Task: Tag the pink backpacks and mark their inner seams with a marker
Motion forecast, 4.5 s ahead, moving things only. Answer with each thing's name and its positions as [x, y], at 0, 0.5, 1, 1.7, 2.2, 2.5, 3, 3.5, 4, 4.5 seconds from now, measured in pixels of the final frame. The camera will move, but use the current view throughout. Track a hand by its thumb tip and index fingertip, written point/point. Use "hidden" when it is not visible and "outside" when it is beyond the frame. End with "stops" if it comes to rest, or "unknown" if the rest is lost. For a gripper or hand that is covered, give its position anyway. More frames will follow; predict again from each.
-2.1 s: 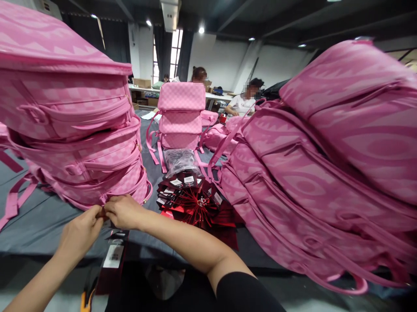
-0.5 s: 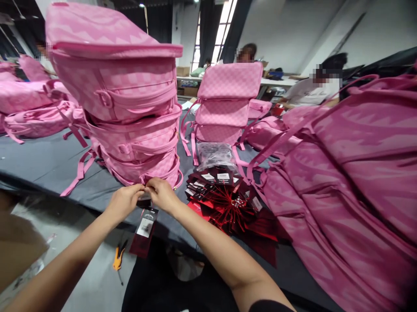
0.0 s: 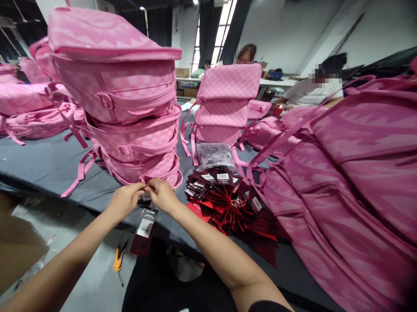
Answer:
dark red hang tag with barcode label: hidden hidden hidden [192, 196] [184, 203] [167, 217] [145, 205] [124, 194] [104, 183] [109, 174]
left hand: [139, 192]/[143, 191] [140, 193]/[141, 189] [141, 190]/[139, 188] [191, 203]/[197, 202] [206, 209]/[208, 211] [164, 187]/[166, 188] [99, 167]/[106, 162] [120, 160]/[127, 158] [107, 165]/[106, 161] [110, 161]/[114, 156]
right hand: [144, 189]/[142, 190] [144, 189]/[144, 190] [145, 190]/[146, 191] [215, 206]/[214, 204] [239, 193]/[240, 196] [225, 191]/[240, 177] [125, 160]/[125, 153] [132, 155]/[133, 157] [117, 146]/[124, 147] [109, 153]/[116, 161]

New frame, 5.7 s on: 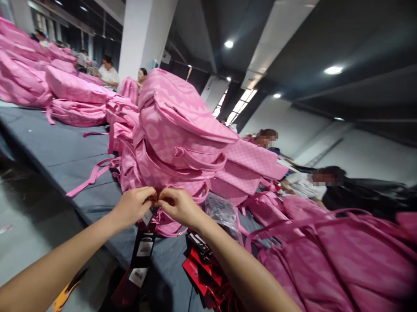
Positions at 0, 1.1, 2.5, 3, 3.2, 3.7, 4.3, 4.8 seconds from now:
dark red hang tag with barcode label: [147, 217] [155, 210] [148, 205] [152, 202] [153, 203] [151, 205] stops
left hand: [150, 200]/[154, 202] [155, 200]/[154, 202] [159, 202]/[157, 194] unknown
right hand: [162, 203]/[159, 207] [161, 200]/[161, 203] [166, 201]/[168, 200] [169, 201]/[172, 201] [172, 201]/[176, 202] [199, 244]/[199, 229] [231, 277]/[221, 274] [233, 280]/[223, 273]

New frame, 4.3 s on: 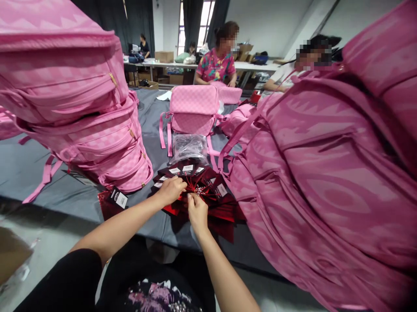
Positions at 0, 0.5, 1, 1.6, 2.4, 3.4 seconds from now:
dark red hang tag with barcode label: hidden [157, 195] [151, 227] [110, 207] [25, 164] outside
left hand: [184, 189]/[183, 191] [184, 191]/[184, 192] [171, 205]/[171, 203] [73, 186]/[83, 183] [13, 117]/[26, 112] outside
right hand: [190, 195]/[185, 196] [193, 196]/[188, 195] [203, 179]/[200, 187] [62, 167]/[70, 166] [12, 100]/[31, 106] outside

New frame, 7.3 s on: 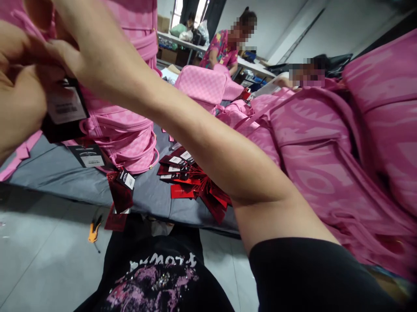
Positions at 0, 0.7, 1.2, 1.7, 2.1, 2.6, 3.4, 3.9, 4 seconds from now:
dark red hang tag with barcode label: hidden hidden hidden hidden hidden hidden [260, 242] [256, 240] [245, 240]

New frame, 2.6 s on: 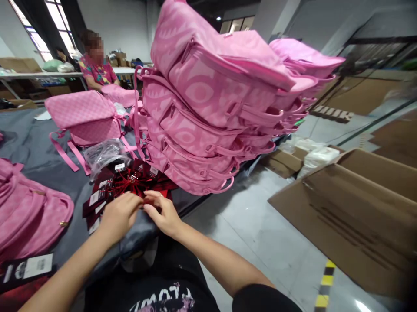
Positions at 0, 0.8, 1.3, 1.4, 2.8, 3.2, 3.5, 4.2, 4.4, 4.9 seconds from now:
dark red hang tag with barcode label: hidden [199, 201] [197, 202] [191, 209] [201, 203] [203, 201] [203, 204] [202, 207] [203, 208] [202, 212]
left hand: [140, 204]/[142, 206] [193, 198]/[198, 196] [195, 195]/[201, 194] [197, 195]/[204, 195] [202, 188]/[202, 189] [202, 190]/[201, 192] [200, 193]/[203, 194] [199, 198]/[203, 198] [198, 199]/[201, 201] [198, 201]/[201, 202]
right hand: [145, 204]/[141, 194] [209, 198]/[206, 191] [209, 197]/[207, 194] [211, 196]/[208, 195] [207, 188]/[204, 190] [209, 188]/[205, 191] [205, 194]/[204, 196] [205, 196]/[205, 201] [204, 197]/[204, 203] [203, 199]/[205, 204]

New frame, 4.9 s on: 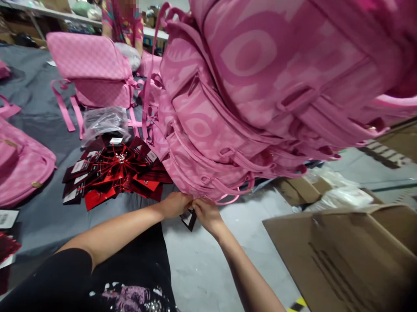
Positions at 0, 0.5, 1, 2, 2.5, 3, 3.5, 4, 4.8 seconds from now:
right hand: [195, 204]/[195, 211] [196, 204]/[195, 210] [197, 203]/[196, 207] [196, 201]/[200, 200] [195, 201]/[200, 200] [193, 199]/[197, 202] [197, 199]/[199, 202] [196, 200]/[200, 199] [114, 157]/[114, 166]

